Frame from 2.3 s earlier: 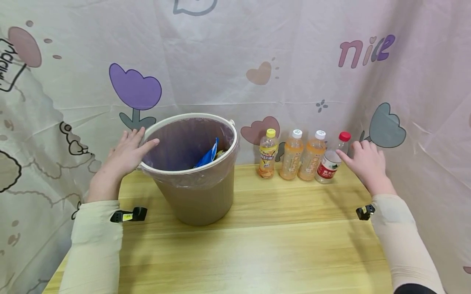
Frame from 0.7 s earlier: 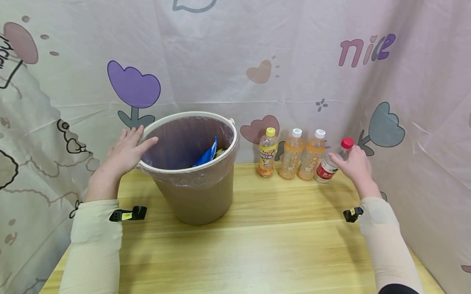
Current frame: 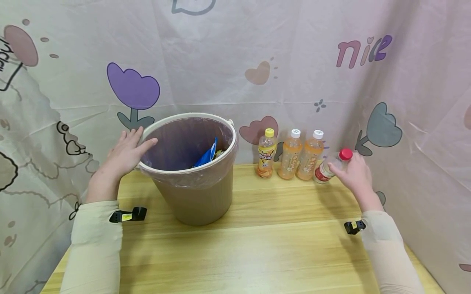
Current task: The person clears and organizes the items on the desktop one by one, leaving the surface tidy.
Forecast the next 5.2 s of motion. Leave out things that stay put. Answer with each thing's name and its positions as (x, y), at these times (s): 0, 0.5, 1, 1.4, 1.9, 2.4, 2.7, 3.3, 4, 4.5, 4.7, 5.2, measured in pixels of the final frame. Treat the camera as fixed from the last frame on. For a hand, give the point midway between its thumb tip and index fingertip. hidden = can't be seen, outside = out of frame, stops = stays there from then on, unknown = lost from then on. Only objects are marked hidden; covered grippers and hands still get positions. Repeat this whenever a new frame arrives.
clear water bottle with red cap and label: (331, 167) (331, 171) (329, 172) (329, 171) (329, 172) (325, 175) (316, 173) (291, 166) (272, 152) (264, 140) (260, 137) (244, 134)
right hand: (337, 161) (334, 170) (331, 171) (332, 172) (332, 171) (323, 171) (311, 170) (283, 164) (265, 154) (253, 150) (249, 147) (233, 146)

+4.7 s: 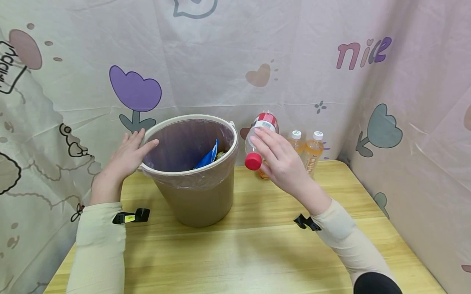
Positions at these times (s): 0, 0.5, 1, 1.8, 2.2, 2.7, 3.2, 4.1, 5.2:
clear water bottle with red cap and label: (261, 138) (245, 135) (229, 137) (215, 138) (189, 168) stops
right hand: (250, 148) (235, 147) (221, 153) (210, 157) (206, 167) (216, 168) (232, 165) (281, 166) (318, 150)

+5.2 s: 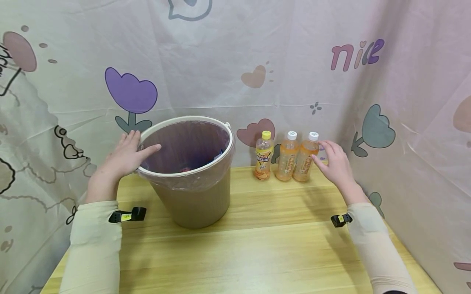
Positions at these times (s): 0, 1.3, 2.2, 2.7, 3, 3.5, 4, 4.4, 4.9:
orange drink bottle with white cap: (306, 158) (304, 157) (303, 159) (301, 162) (300, 164) (300, 170) (300, 180) stops
right hand: (313, 150) (307, 144) (304, 148) (303, 151) (302, 155) (302, 163) (301, 179) (298, 182) (291, 182)

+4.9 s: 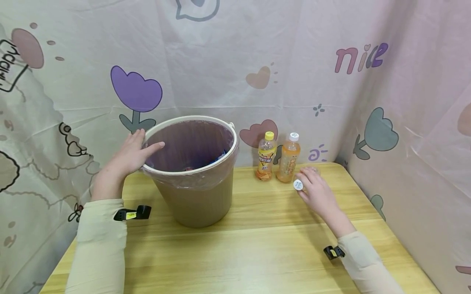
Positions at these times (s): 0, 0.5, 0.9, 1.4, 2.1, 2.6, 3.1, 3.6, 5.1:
orange drink bottle with white cap: (304, 179) (305, 174) (301, 168) (295, 161) (283, 148) (268, 138) (256, 134) (242, 133) (202, 148)
right hand: (294, 183) (290, 181) (283, 177) (273, 170) (260, 159) (246, 152) (234, 148) (222, 150) (201, 155)

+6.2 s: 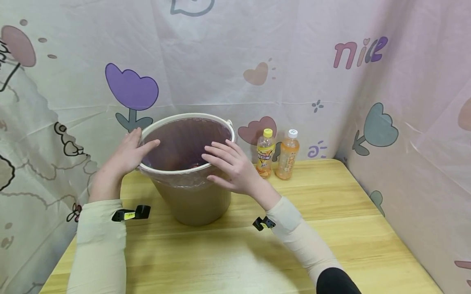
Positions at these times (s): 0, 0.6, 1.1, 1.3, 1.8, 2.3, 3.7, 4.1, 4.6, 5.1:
right hand: (199, 167) (224, 166) (247, 165) (256, 165) (275, 162) (289, 164) (298, 150) (292, 145) (285, 141) (283, 141)

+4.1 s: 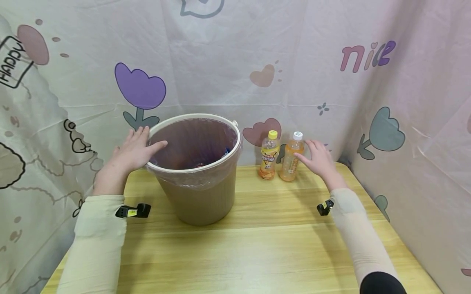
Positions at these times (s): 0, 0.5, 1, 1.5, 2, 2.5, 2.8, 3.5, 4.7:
orange drink bottle with white cap: (292, 158) (292, 157) (291, 156) (292, 158) (293, 159) (294, 163) (294, 166) (294, 172) (291, 177)
right hand: (297, 147) (290, 143) (288, 143) (288, 143) (289, 146) (289, 152) (287, 158) (280, 169) (274, 173)

